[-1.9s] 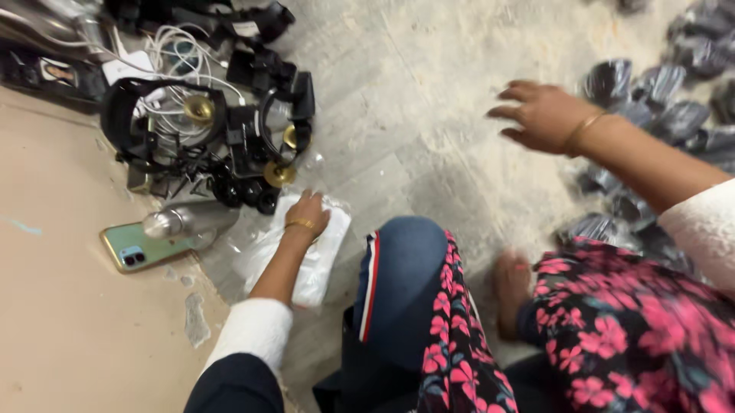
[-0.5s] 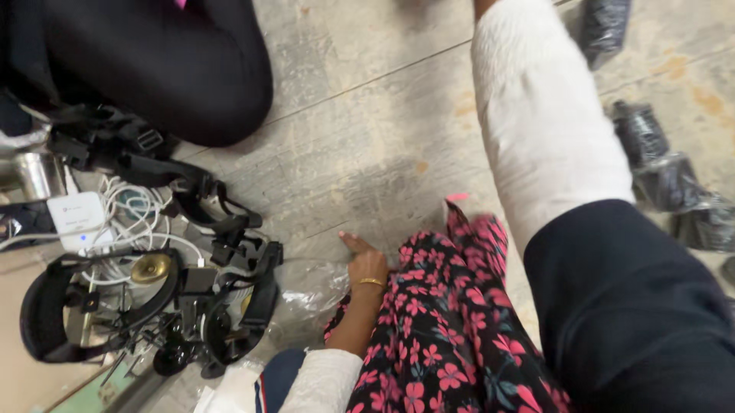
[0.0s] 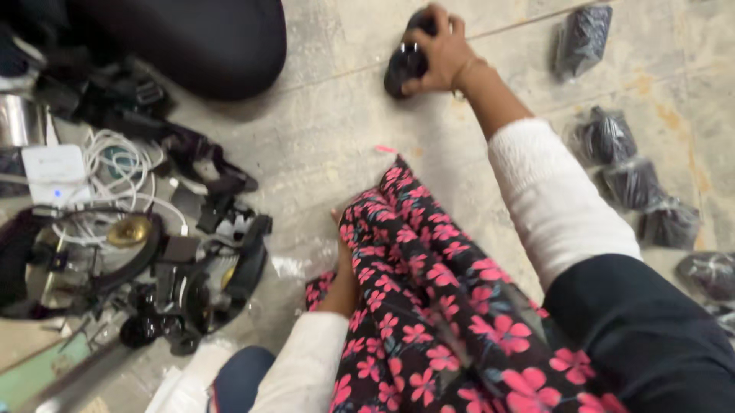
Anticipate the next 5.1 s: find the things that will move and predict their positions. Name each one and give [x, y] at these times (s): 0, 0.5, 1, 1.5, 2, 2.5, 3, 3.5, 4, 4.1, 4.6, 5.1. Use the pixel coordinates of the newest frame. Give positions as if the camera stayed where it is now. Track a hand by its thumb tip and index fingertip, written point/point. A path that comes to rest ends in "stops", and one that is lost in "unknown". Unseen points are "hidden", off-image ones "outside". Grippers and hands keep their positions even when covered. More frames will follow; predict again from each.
glossy black plastic cup: hidden [387, 241] [363, 329] [363, 329] [363, 329] [363, 329] [364, 366] [366, 359] [361, 372] [363, 369] [367, 373] [375, 368]
glossy black plastic cup: hidden [401, 206] [372, 290] stops
small clear plastic bag: [302, 266] [339, 300] [347, 307] [358, 312] [359, 340] [380, 289] [376, 311] [385, 297] [379, 305] [382, 307] [385, 308] [390, 311]
left hand: [366, 237]/[353, 222] [381, 338]/[388, 332] [349, 270]/[369, 267] [359, 293]/[362, 288] [344, 300]/[346, 307] [364, 249]/[356, 252] [379, 259]/[378, 255] [374, 299]/[357, 292] [381, 270]/[383, 264] [379, 276]/[382, 271] [379, 301]/[389, 304] [393, 302]/[400, 303]

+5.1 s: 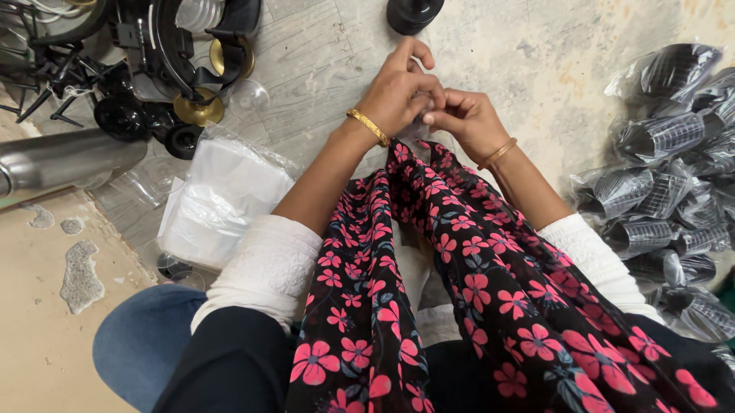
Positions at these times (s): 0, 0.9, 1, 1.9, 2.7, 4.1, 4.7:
glossy black plastic cup: [420, 118] [423, 117] [426, 119] [426, 134] [413, 138] [413, 148] [410, 158]
small clear plastic bag: [421, 116] [424, 115] [428, 117] [426, 128] [414, 132] [412, 145] [411, 155]
left hand: [427, 100]/[436, 96] [431, 98]/[430, 93] [431, 110]/[430, 103] [427, 107]/[428, 104] [404, 103]/[403, 99] [415, 107]/[421, 101] [407, 142]/[407, 135]
right hand: [428, 115]/[425, 110] [454, 93]/[447, 91] [451, 96]/[446, 93] [441, 100]/[445, 97] [436, 137]/[441, 132] [428, 125]/[424, 124] [421, 132]/[420, 126]

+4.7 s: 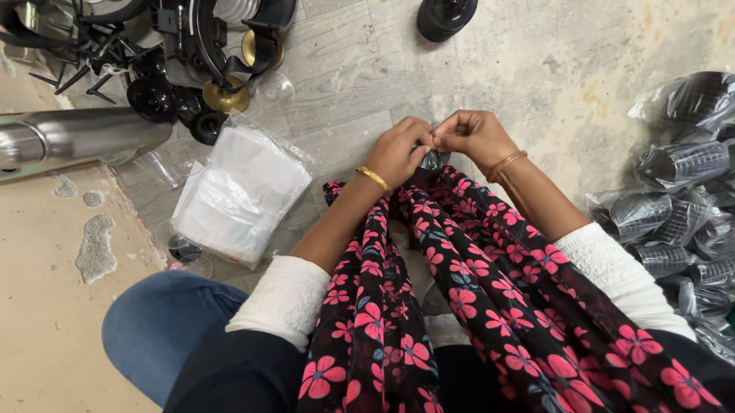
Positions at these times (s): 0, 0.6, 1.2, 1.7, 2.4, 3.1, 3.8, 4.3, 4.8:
glossy black plastic cup: [431, 162] [413, 171] [419, 159] hidden hidden [582, 197] stops
glossy black plastic cup: [446, 16] [446, 16] [446, 16] [446, 16] [446, 16] [446, 16] [444, 9] [445, 56] [445, 56]
small clear plastic bag: [432, 158] [415, 168] [421, 156] hidden hidden [582, 196] stops
small clear plastic bag: hidden hidden hidden hidden [292, 151] [354, 120] [409, 106] [415, 123] [450, 136]
left hand: [425, 147]/[427, 140] [423, 134]/[425, 131] [403, 128]/[399, 123] [279, 151]/[272, 157] [295, 157]/[284, 147] [353, 103]/[353, 77] [405, 96]/[400, 85] [426, 100]/[429, 86] [413, 92]/[408, 107]
right hand: [440, 138]/[439, 133] [429, 144]/[426, 141] [430, 165]/[436, 130] [363, 123]/[355, 118] [308, 147]/[307, 142] [377, 107]/[375, 76] [452, 41]/[457, 3] [447, 101]/[446, 87] [514, 106]/[501, 115]

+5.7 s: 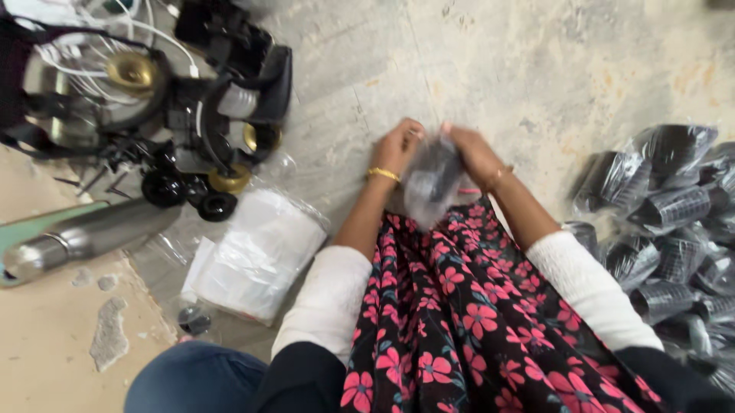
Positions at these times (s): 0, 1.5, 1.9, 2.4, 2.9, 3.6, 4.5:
glossy black plastic cup: [433, 172] [424, 185] [426, 201] [424, 208] [425, 209] [428, 220] [448, 221]
small clear plastic bag: [432, 181] [423, 180] [427, 197] [429, 197] [429, 201] [442, 215] [449, 217]
left hand: [421, 126]/[419, 123] [420, 161]/[424, 154] [432, 187]/[441, 181] [428, 193]/[440, 176] [423, 195]/[448, 184] [472, 200]/[487, 197] [455, 200]/[456, 188]
right hand: [438, 123]/[429, 136] [454, 171]/[447, 168] [438, 191]/[431, 175] [442, 191]/[451, 180] [444, 188]/[441, 190] [464, 191]/[463, 187] [468, 184]/[457, 189]

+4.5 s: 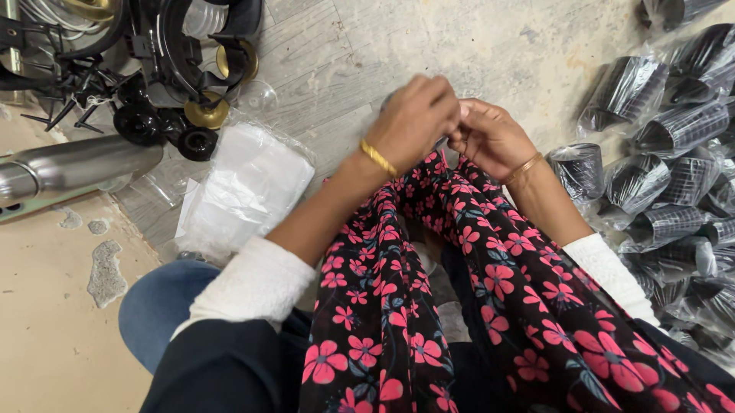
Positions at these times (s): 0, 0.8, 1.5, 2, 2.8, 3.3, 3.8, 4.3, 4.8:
glossy black plastic cup: [442, 149] [424, 150] [429, 162] [423, 160] [426, 171] [423, 162] [415, 169] [416, 174] [425, 140]
small clear plastic bag: [444, 147] [425, 146] [429, 153] [423, 153] [428, 164] [425, 157] [416, 163] [415, 170] [424, 137]
left hand: [450, 125]/[450, 111] [424, 135]/[422, 128] [428, 124]/[425, 122] [426, 117]/[420, 116] [431, 132]/[436, 125] [421, 135]/[419, 133] [405, 131]/[420, 126] [416, 148]/[417, 148] [410, 119]/[408, 106]
right hand: [465, 110]/[453, 117] [438, 130]/[437, 126] [437, 126]/[448, 122] [436, 152]/[442, 148] [439, 141]/[438, 141] [438, 132]/[433, 131] [427, 143]/[426, 138] [428, 159]/[421, 154] [423, 159]/[426, 112]

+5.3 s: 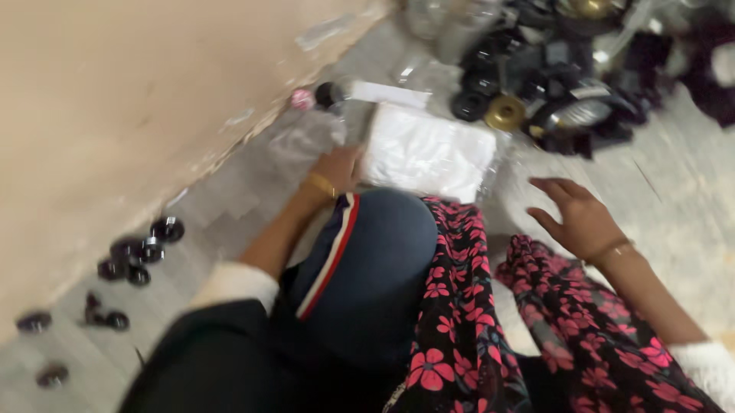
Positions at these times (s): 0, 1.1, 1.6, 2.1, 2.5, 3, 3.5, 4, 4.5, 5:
white pack of plastic bags: [428, 154] [339, 231] [341, 221] [326, 233] stops
round black plastic base: [328, 95] [328, 95] [328, 95] [316, 106] [409, 175] [442, 149] [445, 177] [441, 176] [422, 169] [433, 166]
round black plastic base: [469, 107] [469, 107] [469, 107] [469, 107] [487, 101] [449, 150] [446, 171] [444, 174] [425, 168] [435, 167]
black head-mount strap rig: [580, 117] [580, 117] [580, 117] [580, 117] [580, 117] [580, 117] [580, 117] [580, 117] [617, 93] [651, 117]
crumpled translucent plastic bag: [308, 138] [316, 126] [309, 153] [300, 180] stops
left hand: [359, 170]/[359, 147] [309, 313]/[291, 294] [335, 239]/[330, 212] [307, 194]/[298, 174] [405, 164]/[407, 162] [444, 136]/[433, 124] [441, 139]/[445, 155] [455, 153]/[444, 157] [437, 150]/[428, 145] [451, 149]/[443, 141]
right hand: [535, 219]/[537, 190] [385, 170]/[371, 167] [327, 147]/[319, 140] [322, 125]/[315, 115] [469, 121]/[477, 90] [458, 160]/[455, 152] [461, 175]/[455, 168] [490, 153]/[483, 144] [591, 123]/[588, 120] [582, 107]/[578, 83]

